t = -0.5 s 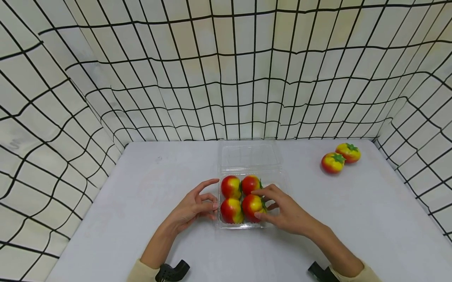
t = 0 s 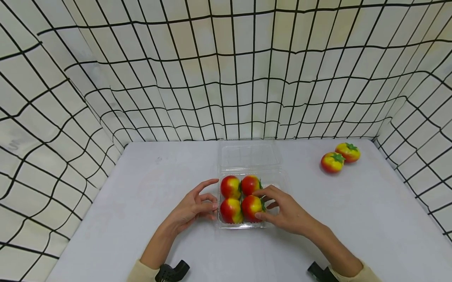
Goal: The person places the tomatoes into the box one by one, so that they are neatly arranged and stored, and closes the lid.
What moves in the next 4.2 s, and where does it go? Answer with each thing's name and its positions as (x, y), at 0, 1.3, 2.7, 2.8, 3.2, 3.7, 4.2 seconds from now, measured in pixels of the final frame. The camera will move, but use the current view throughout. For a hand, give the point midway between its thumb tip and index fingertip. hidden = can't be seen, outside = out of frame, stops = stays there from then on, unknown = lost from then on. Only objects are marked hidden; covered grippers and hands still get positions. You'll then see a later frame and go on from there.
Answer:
right hand: (245, 205) (260, 188) (296, 164) (298, 163) (304, 162) (310, 161) (315, 161)

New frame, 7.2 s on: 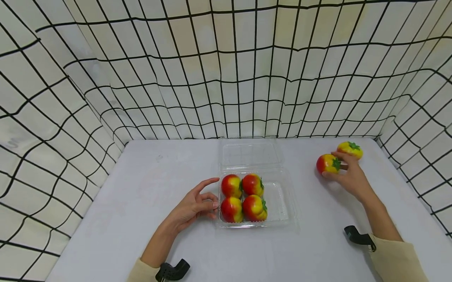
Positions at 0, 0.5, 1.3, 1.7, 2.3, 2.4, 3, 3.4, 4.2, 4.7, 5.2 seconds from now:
red-yellow tomato: (328, 164) (320, 164) (314, 164) (310, 165) (305, 164) (304, 164) (292, 167) (288, 167) (279, 175) (276, 180) (274, 183)
right hand: (318, 162) (310, 162) (304, 160) (302, 159) (296, 160) (295, 160) (283, 164) (280, 164) (272, 173) (269, 178) (266, 182)

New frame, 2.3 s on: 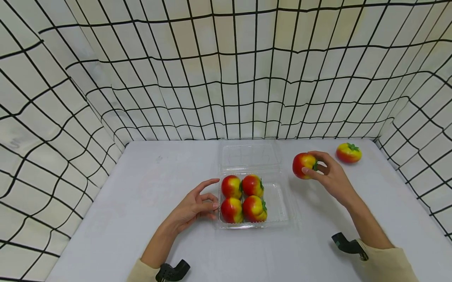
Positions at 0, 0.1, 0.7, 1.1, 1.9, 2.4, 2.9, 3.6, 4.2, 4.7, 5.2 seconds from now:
red-yellow tomato: (304, 165) (304, 165) (292, 168) (288, 168) (279, 176) (276, 181) (274, 184) stops
right hand: (296, 161) (295, 161) (283, 165) (280, 165) (272, 174) (269, 178) (266, 183) (266, 183) (269, 179) (281, 169) (293, 164)

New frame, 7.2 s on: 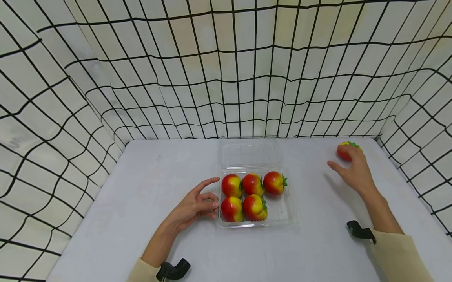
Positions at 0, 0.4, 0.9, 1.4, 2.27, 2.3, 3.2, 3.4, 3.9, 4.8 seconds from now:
red-yellow tomato: (348, 150) (348, 150) (348, 150) (350, 154) (351, 157) (351, 157) (344, 158) (343, 157) (340, 155) (322, 159)
right hand: (324, 155) (328, 153) (335, 152) (339, 155) (341, 154) (341, 154) (334, 155) (334, 154) (331, 152) (312, 156)

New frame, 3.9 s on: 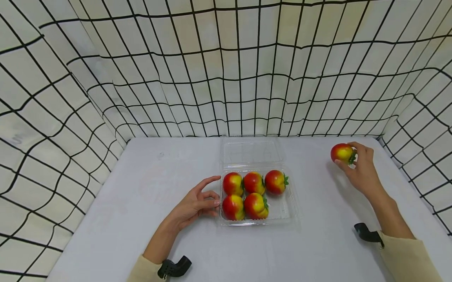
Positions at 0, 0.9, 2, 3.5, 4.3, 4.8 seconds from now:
red-yellow tomato: (343, 154) (325, 158) (306, 167) (287, 192) (282, 202) (281, 204)
right hand: (333, 151) (314, 155) (299, 164) (281, 188) (273, 200) (271, 202)

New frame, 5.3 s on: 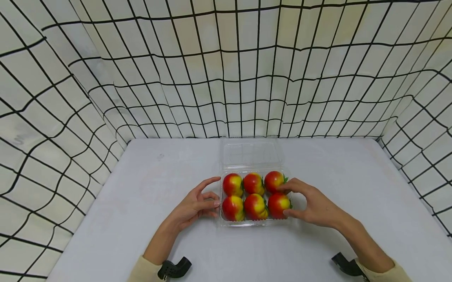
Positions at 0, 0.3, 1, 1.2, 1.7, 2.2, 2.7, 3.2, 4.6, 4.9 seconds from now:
clear plastic box with hinged lid: (255, 186) (255, 186) (255, 186) (255, 186) (255, 186) (255, 186) (255, 184) (255, 179) (255, 174) (256, 173)
left hand: (211, 189) (211, 189) (212, 187) (210, 183) (207, 172) (209, 166) (210, 166) (209, 163) (209, 146) (210, 141)
right hand: (271, 201) (275, 190) (282, 169) (281, 167) (280, 164) (278, 163) (278, 162) (279, 158) (279, 147) (281, 146)

